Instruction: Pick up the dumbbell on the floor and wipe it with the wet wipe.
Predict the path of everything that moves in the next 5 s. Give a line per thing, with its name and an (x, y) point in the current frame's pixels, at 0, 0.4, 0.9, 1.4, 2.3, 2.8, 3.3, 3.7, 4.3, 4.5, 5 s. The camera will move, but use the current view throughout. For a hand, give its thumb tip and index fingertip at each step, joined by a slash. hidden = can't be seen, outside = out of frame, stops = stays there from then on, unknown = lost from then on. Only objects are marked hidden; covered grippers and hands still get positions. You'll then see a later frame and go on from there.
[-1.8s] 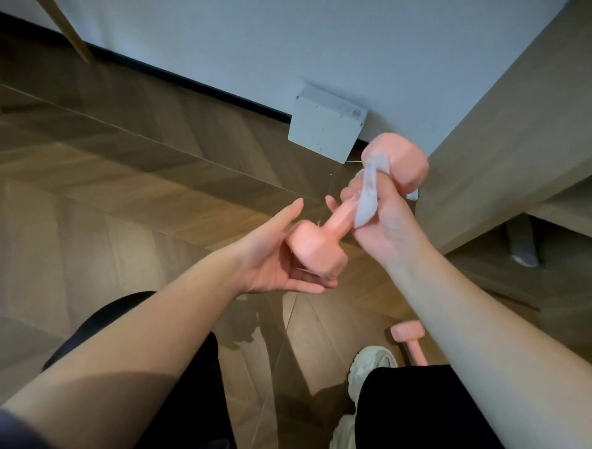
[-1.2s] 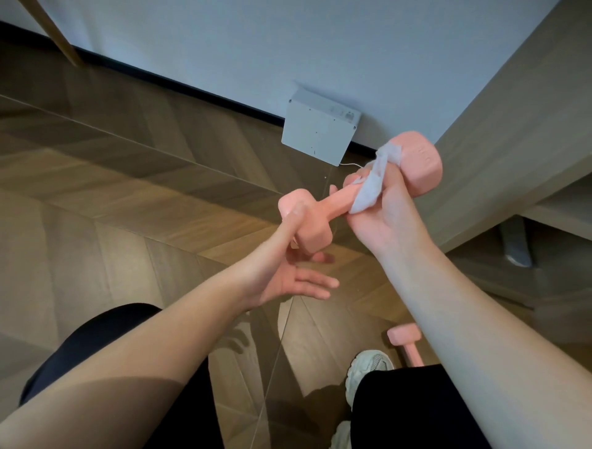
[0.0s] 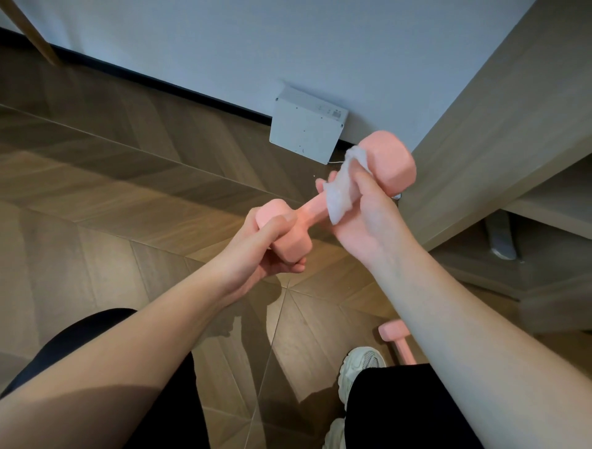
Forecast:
pink dumbbell: (333, 198) (352, 207) (353, 203) (347, 198) (352, 197) (353, 191) (348, 198) (346, 172) (346, 180) (349, 186) (340, 190)
white wet wipe: (343, 185) (363, 192) (364, 189) (360, 187) (366, 184) (369, 179) (351, 199) (331, 191) (320, 208) stops
left hand: (293, 220)/(292, 223) (310, 219)/(304, 215) (300, 205)/(314, 220) (316, 236)/(296, 189) (323, 247)/(306, 175) (303, 198)/(295, 190) (309, 257)/(315, 198) (309, 216)/(289, 184) (280, 192)/(314, 223) (286, 201)/(298, 203) (301, 221)/(287, 173)
right hand: (341, 162)/(338, 165) (359, 171)/(361, 178) (364, 169)/(359, 174) (354, 165)/(357, 175) (360, 165)/(362, 176) (363, 163)/(373, 174) (334, 175)/(339, 182) (307, 187)/(304, 179) (296, 206)/(296, 195) (305, 201)/(302, 190) (299, 206)/(300, 195)

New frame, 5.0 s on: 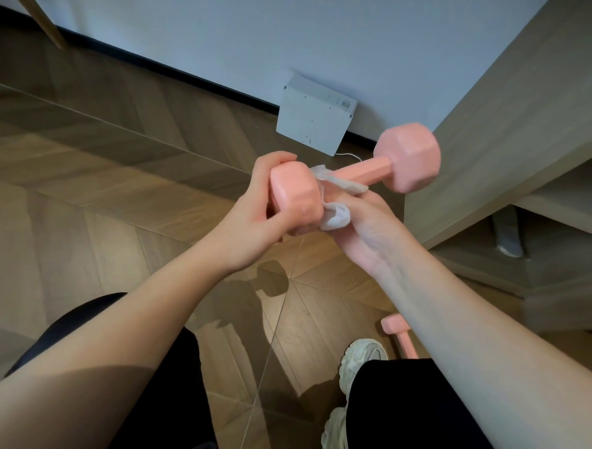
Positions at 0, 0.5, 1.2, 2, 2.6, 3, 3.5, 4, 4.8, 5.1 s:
pink dumbbell: (352, 177) (354, 183) (346, 188) (357, 190) (348, 180) (349, 168) (367, 160) (423, 205) (472, 236) (430, 235)
white wet wipe: (333, 192) (332, 191) (350, 184) (340, 192) (329, 199) (336, 196) (389, 180) (404, 228) (454, 234) (421, 238)
left hand: (312, 206)/(298, 158) (313, 232)/(304, 163) (295, 196)/(302, 192) (319, 237)/(315, 165) (320, 231)/(290, 162) (308, 217)/(289, 168) (313, 192)/(334, 197) (374, 220)/(385, 231) (442, 255)/(432, 247) (410, 254)/(403, 249)
right hand: (309, 193)/(310, 181) (311, 185)/(313, 178) (341, 164)/(361, 176) (307, 180)/(313, 173) (311, 195)/(303, 189) (304, 197)/(303, 181) (363, 169)/(368, 168) (389, 218)/(396, 217) (447, 227)/(444, 231) (415, 235)/(417, 236)

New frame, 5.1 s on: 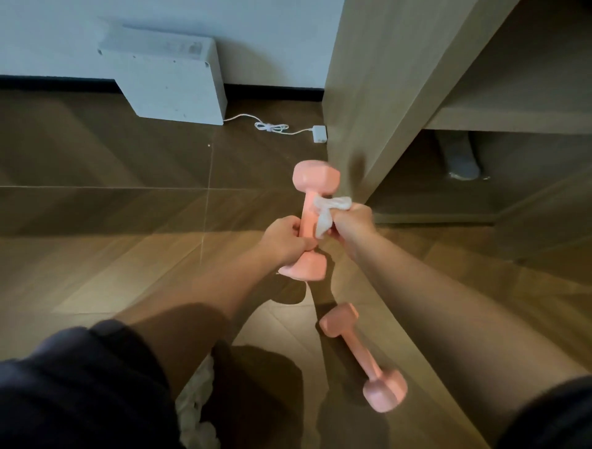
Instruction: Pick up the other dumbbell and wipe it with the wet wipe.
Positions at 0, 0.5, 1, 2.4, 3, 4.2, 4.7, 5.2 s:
pink dumbbell: (310, 220) (311, 205) (320, 192) stops
pink dumbbell: (362, 356) (362, 356) (362, 356) (360, 352) (282, 320) outside outside outside
white wet wipe: (328, 211) (340, 235) (349, 221) (380, 329) (361, 280) outside outside outside
left hand: (316, 240)/(308, 235) (314, 217)/(306, 212) (324, 199)/(319, 202) (353, 340)/(349, 349) (309, 295)/(304, 297) outside outside outside
right hand: (318, 210)/(324, 210) (340, 230)/(347, 230) (347, 221)/(352, 216) (383, 331)/(376, 328) (357, 289)/(353, 276) outside outside outside

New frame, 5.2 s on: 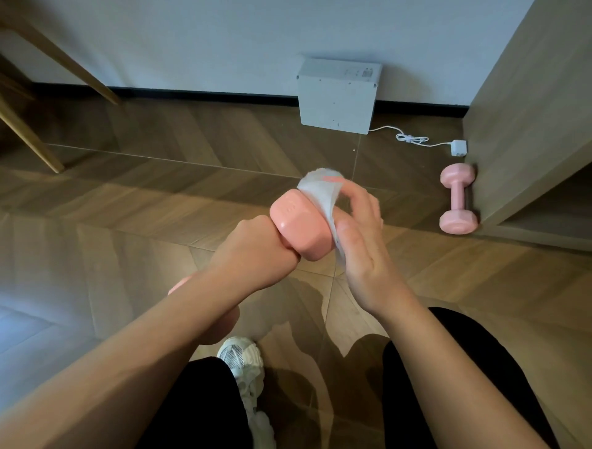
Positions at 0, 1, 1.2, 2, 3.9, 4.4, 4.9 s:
pink dumbbell: (252, 268) (258, 294) (264, 298) (272, 298) (284, 281) (289, 291) (294, 301)
white wet wipe: (324, 196) (301, 204) (309, 206) (314, 201) (360, 221) (357, 212) (345, 211)
left hand: (288, 246)/(283, 250) (293, 270)/(289, 269) (302, 275)/(297, 273) (317, 274)/(310, 277) (325, 257)/(318, 262) unknown
right hand: (337, 210)/(312, 188) (330, 214)/(298, 243) (336, 208)/(307, 243) (343, 208)/(316, 242) (378, 210)/(353, 236) (379, 204)/(358, 236) (371, 217)/(337, 232)

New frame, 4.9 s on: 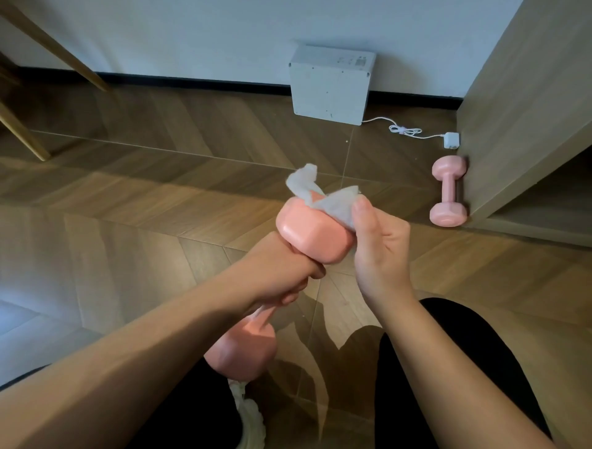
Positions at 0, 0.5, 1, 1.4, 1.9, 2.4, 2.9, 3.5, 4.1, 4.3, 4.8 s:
pink dumbbell: (276, 290) (275, 288) (277, 279) (276, 292) (267, 275) (275, 265) (272, 280) (254, 270) (266, 261) (260, 250) (293, 201)
white wet wipe: (326, 197) (321, 195) (349, 210) (341, 208) (332, 204) (336, 242) (310, 173) (343, 200) (319, 228) (320, 238) (341, 258)
left hand: (319, 271)/(314, 271) (318, 269)/(314, 266) (321, 259)/(315, 263) (325, 275)/(317, 264) (309, 251)/(303, 250) (319, 253)/(307, 263) (314, 263)/(309, 261) (295, 259)/(285, 262) (308, 273)/(299, 254) (300, 265)/(290, 248) (309, 231)/(289, 237)
right hand: (352, 204)/(317, 220) (344, 205)/(316, 210) (367, 200)/(340, 231) unknown

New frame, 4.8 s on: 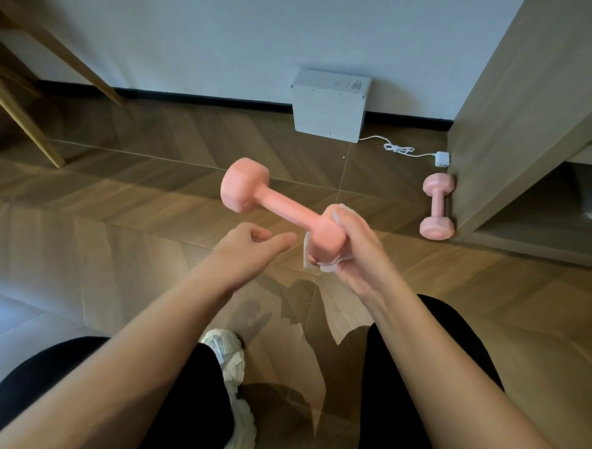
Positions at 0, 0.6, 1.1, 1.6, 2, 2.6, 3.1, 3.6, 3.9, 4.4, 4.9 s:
pink dumbbell: (285, 207) (227, 189) (231, 196) (227, 201) (232, 199) (236, 185) (231, 189) (223, 187) (235, 181) (230, 176) (220, 184)
white wet wipe: (326, 259) (300, 196) (292, 206) (289, 213) (289, 230) (328, 220) (308, 226) (303, 216) (306, 214) (311, 210) (299, 210)
left hand: (297, 233)/(280, 239) (228, 149)/(216, 168) (237, 154)/(223, 172) (236, 162)/(221, 179) (241, 161)/(227, 181) (244, 130)/(221, 155) (236, 135)/(215, 161) (224, 140)/(209, 160) (235, 130)/(223, 151) (228, 122)/(205, 149) (219, 135)/(200, 158)
right hand: (327, 214)/(326, 222) (298, 205)/(284, 183) (308, 209)/(279, 202) (284, 220)/(273, 232) (259, 259)/(279, 194) (316, 211)/(313, 211) (283, 247)/(291, 200) (278, 237)/(290, 186) (273, 245)/(295, 190) (302, 219)/(288, 200) (292, 208)/(274, 208)

